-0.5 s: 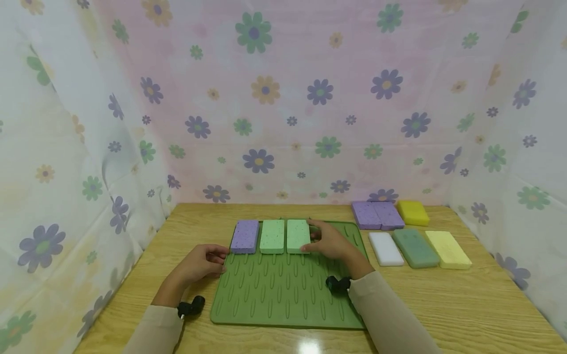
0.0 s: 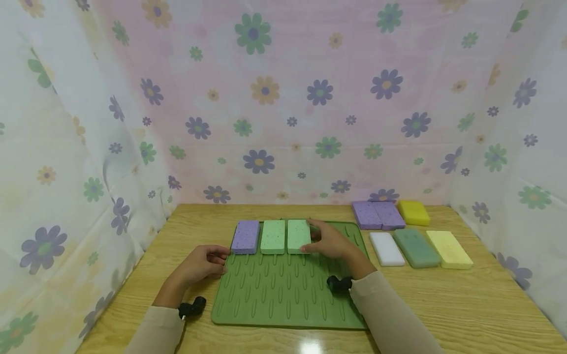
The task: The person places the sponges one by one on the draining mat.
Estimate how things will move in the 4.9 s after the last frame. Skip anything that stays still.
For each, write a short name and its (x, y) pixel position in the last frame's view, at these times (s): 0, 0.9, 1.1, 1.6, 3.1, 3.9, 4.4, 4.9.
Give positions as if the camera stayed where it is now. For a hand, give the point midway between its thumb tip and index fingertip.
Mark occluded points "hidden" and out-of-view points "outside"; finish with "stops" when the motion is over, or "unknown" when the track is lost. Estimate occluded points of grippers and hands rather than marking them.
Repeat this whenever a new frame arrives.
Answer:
pale yellow sponge: (449, 249) (449, 249) (449, 249) (449, 249) (449, 249) (447, 248) (446, 243) (445, 231)
right hand: (308, 233) (318, 230) (329, 229) (364, 227) (446, 235) (447, 242) (453, 235) (452, 224)

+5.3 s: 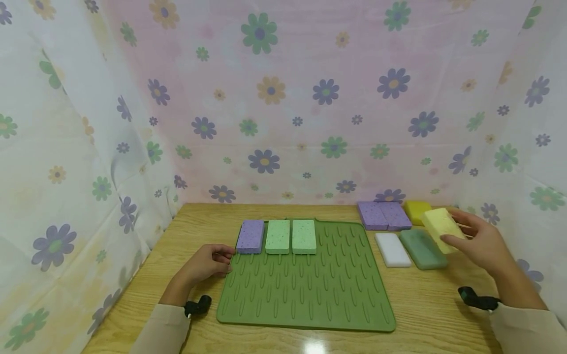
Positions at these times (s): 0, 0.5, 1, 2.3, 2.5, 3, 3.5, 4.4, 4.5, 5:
pale yellow sponge: (444, 229) (429, 229) (412, 225) (361, 213) (356, 214) (344, 222) (338, 231) (331, 237) stops
right hand: (450, 221) (434, 221) (419, 224) (368, 216) (364, 219) (352, 226) (347, 232) (341, 241) stops

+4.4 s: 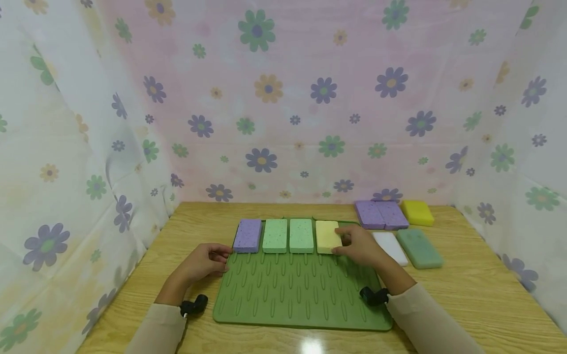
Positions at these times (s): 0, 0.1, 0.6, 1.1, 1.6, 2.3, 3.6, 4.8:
right hand: (338, 240) (338, 241) (338, 240) (338, 241) (340, 238) (360, 230) (412, 229) (420, 238)

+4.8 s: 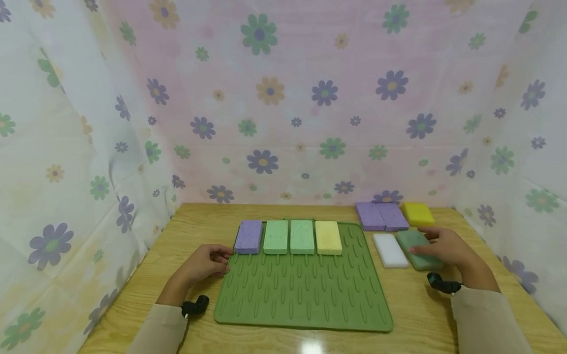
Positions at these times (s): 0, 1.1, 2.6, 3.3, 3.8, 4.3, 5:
dark green sponge: (418, 249) (419, 249) (393, 235) (372, 234) (364, 233) (356, 235) (355, 238)
right hand: (420, 240) (425, 246) (398, 236) (378, 234) (369, 233) (363, 235) (360, 238)

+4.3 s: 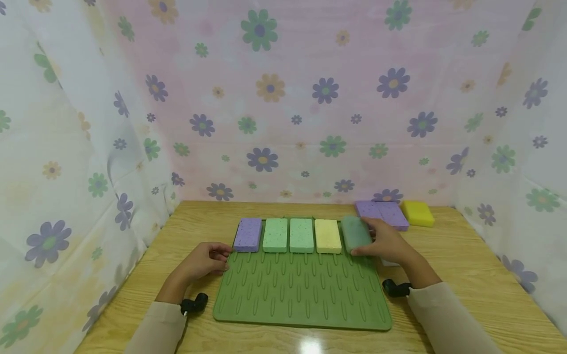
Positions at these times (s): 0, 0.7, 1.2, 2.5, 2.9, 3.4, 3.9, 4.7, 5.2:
white sponge: (389, 263) (389, 263) (389, 263) (389, 263) (389, 263) (389, 263) (390, 248) (389, 247) (388, 244)
right hand: (363, 234) (360, 236) (360, 238) (365, 236) (369, 236) (383, 243) (391, 247) (393, 247) (389, 244)

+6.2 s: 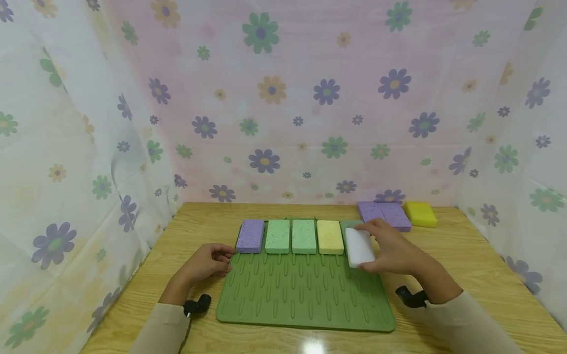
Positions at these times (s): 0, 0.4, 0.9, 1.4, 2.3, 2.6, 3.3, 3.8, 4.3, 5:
white sponge: (360, 247) (339, 250) (319, 251) (295, 257) (259, 267) (249, 271) (242, 274) stops
right hand: (362, 248) (342, 250) (321, 253) (299, 260) (261, 272) (251, 273) (244, 278) (252, 278) stops

